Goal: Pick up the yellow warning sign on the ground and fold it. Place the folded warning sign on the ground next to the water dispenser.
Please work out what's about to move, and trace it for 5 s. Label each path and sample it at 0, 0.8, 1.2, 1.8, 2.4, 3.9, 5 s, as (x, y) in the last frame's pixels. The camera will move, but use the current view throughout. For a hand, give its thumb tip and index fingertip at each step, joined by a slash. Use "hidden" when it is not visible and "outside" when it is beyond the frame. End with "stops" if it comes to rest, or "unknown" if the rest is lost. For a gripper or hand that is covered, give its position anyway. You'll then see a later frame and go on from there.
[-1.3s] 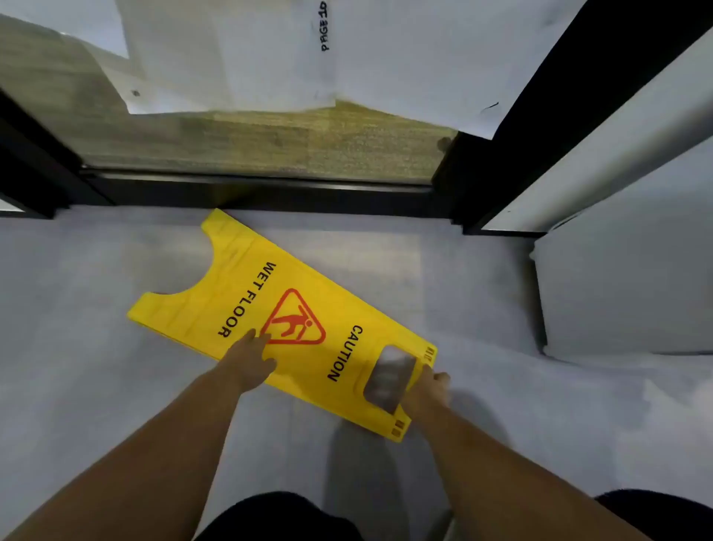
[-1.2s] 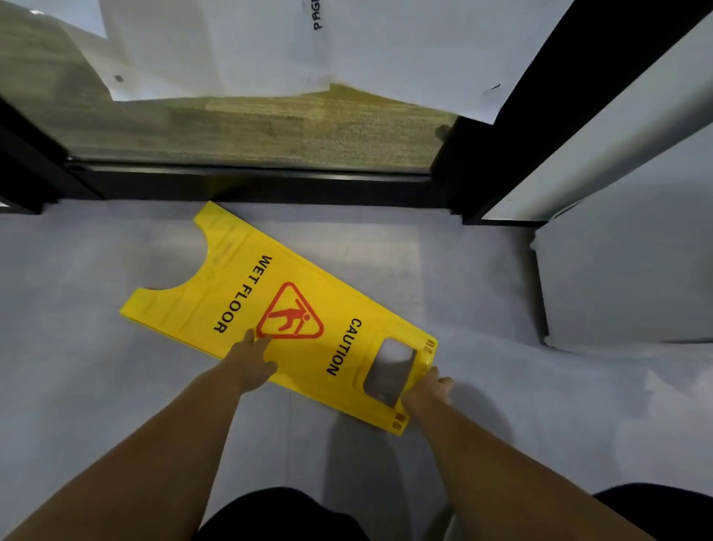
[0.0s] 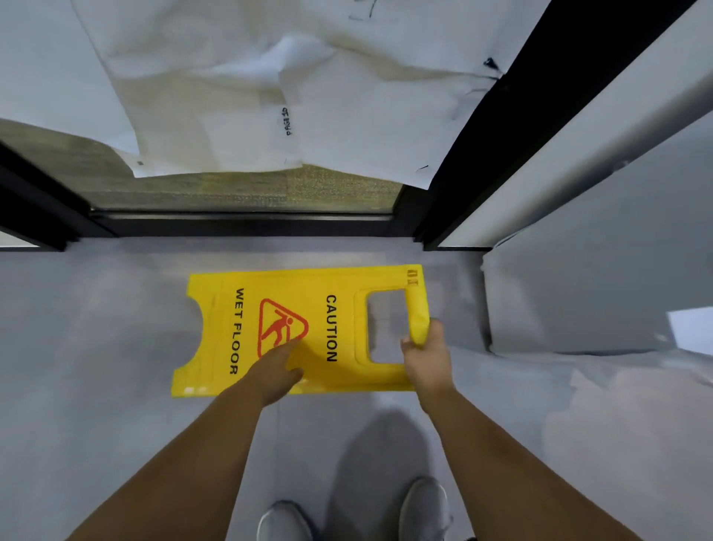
yellow wet floor sign: (303, 330) (292, 292) (307, 343) (486, 446) outside outside outside
left hand: (302, 368)/(296, 334) (265, 285)/(246, 241) (258, 348)/(226, 305) (406, 414)/(343, 402) outside outside outside
right hand: (406, 336)/(415, 327) (354, 301)/(337, 242) (411, 324)/(422, 310) (595, 411)/(572, 445) outside outside outside

